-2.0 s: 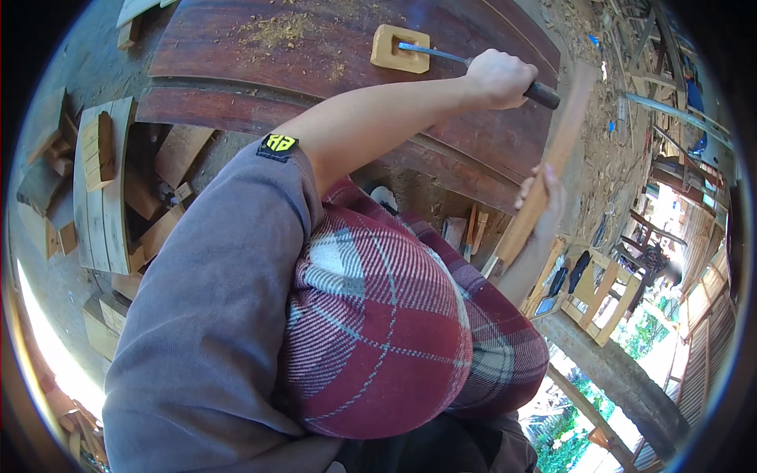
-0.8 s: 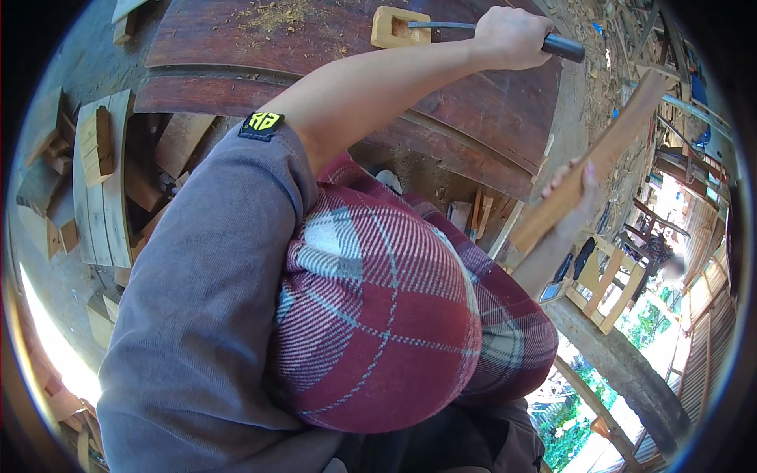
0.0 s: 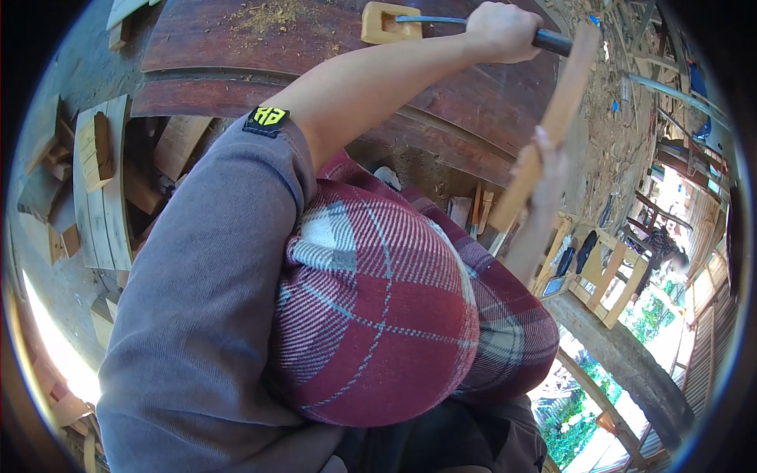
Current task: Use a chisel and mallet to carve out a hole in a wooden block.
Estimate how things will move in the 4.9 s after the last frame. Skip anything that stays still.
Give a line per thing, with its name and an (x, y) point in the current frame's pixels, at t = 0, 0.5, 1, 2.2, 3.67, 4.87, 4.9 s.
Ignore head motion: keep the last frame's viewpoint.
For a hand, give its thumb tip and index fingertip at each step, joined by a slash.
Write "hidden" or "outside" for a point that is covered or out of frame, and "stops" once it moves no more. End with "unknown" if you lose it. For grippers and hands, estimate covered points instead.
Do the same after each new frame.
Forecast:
chisel with dark handle: (464, 21) (456, 21) (454, 22) (441, 16) (415, 9) outside outside
long curved wooden stick (mallet): (550, 132) (555, 135) (577, 152) (524, 120) (554, 130) (474, 127) (472, 130)
small wooden block with square hole: (392, 24) (392, 24) (392, 24) (392, 24) (392, 24) (412, 41) (410, 40)
left hand: (533, 37)/(530, 33) (527, 40)/(523, 36) (518, 41)/(513, 38) (506, 29)/(500, 29) (486, 22)/(480, 15) outside outside
right hand: (556, 135)/(545, 140) (552, 134)/(544, 136) (568, 138)/(553, 136) (528, 126)/(520, 128) (550, 127)/(531, 129) (461, 151)/(473, 131) (462, 160)/(473, 136)

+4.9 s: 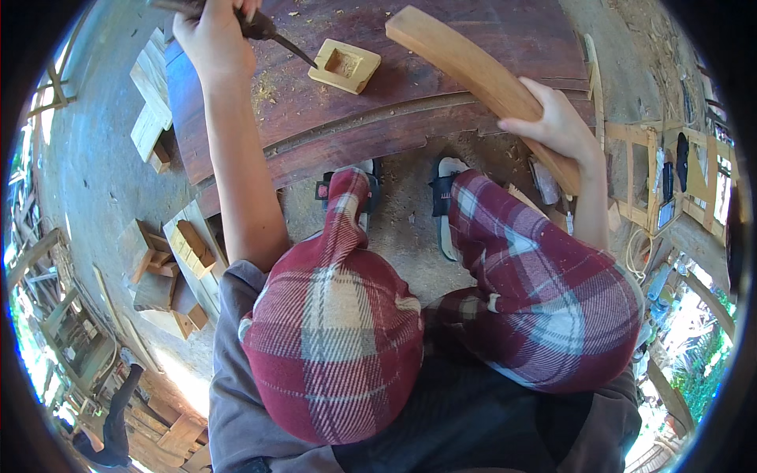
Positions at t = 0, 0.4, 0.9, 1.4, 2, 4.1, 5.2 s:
chisel with dark handle: (258, 26) (278, 39) (277, 38) (335, 53) (328, 49) (364, 28) (368, 39)
long curved wooden stick (mallet): (497, 89) (474, 124) (491, 107) (494, 103) (497, 103) hidden hidden
left hand: outside outside outside outside/(282, 1) outside/(277, 9) outside outside
right hand: (501, 126)/(505, 93) (487, 161)/(488, 126) (502, 146)/(505, 111) (502, 143)/(507, 107) (505, 141)/(511, 107) unknown

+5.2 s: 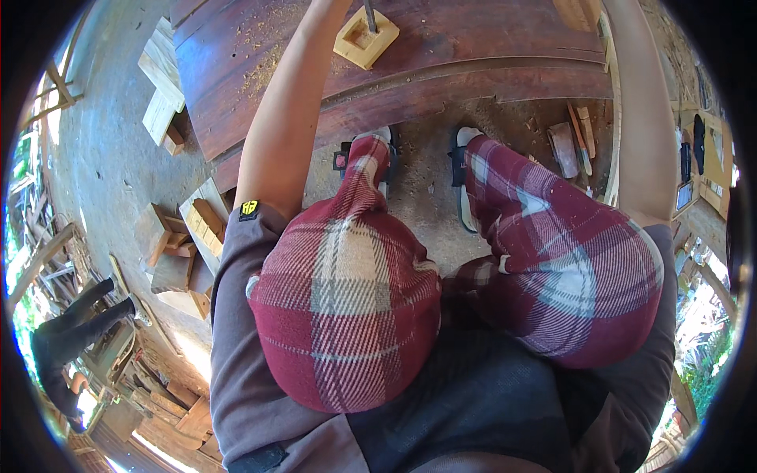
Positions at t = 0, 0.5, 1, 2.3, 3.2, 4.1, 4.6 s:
chisel with dark handle: (369, 12) (368, 14) (352, 27) (352, 32) (344, 30) (335, 38) (334, 34)
long curved wooden stick (mallet): hidden (534, 10) hidden (550, 8) outside (554, 5) (553, 10)

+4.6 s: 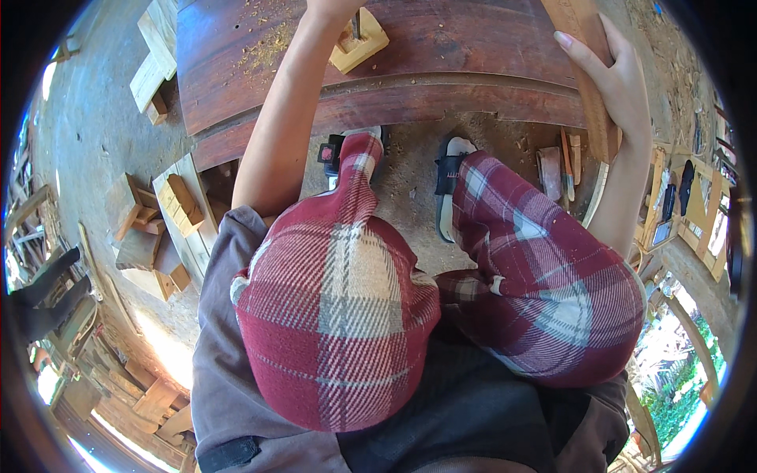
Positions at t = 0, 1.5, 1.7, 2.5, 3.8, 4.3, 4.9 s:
chisel with dark handle: (357, 20) (354, 13) (370, 13) (323, 2) (314, 21) (340, 22) (372, 24)
long curved wooden stick (mallet): (585, 47) hidden hidden (601, 56) (481, 71) (487, 74) (498, 63)

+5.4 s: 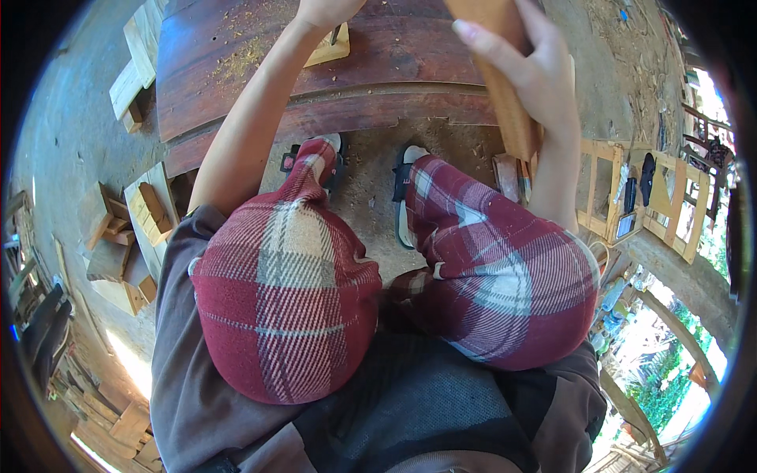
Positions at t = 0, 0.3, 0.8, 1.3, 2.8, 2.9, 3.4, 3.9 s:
chisel with dark handle: (336, 32) (326, 37) (337, 31) (346, 31) (364, 29) stops
long curved wooden stick (mallet): (494, 35) (483, 67) (528, 95) (494, 90) (552, 33) (545, 31) (545, 40) (582, 42)
left hand: outside outside outside outside (444, 12)/(428, 2) (446, 16)/(431, 5) (446, 14)/(435, 2) (443, 10)/(432, 1)
right hand: (460, 27)/outside (452, 23)/outside (535, 7)/outside (472, 20)/outside (538, 51)/(533, 53) (535, 54)/(531, 56) (539, 63)/(534, 62) (556, 57)/(552, 54)

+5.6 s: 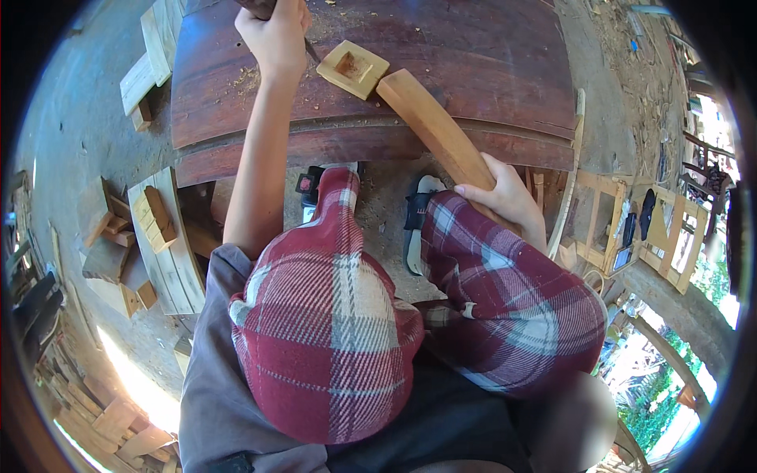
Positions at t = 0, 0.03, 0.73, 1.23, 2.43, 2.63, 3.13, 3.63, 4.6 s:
chisel with dark handle: (309, 48) (315, 46) (373, 54) (383, 53) (384, 53) (377, 49) (374, 51) (361, 49) (360, 54)
long curved wooden stick (mallet): (454, 148) (457, 148) (505, 137) (514, 135) (529, 113) (584, 142) (523, 117) (524, 120) (552, 122)
small wooden block with square hole: (352, 69) (359, 67) (341, 71) (331, 77) stops
left hand: outside outside (469, 48)/(465, 31) (467, 56)/(465, 39) (459, 56)/(453, 47) (454, 49)/(447, 44) (448, 52)/(441, 42) (437, 50)/(430, 43) (444, 54)/(438, 41)
right hand: (457, 191)/(461, 158) (457, 189)/(461, 158) (493, 156)/(498, 133) (509, 160)/(512, 140) (521, 144)/(518, 136) (554, 148)/(545, 137) (529, 144)/(516, 139) (516, 143)/(512, 143) (537, 150)/(531, 148)

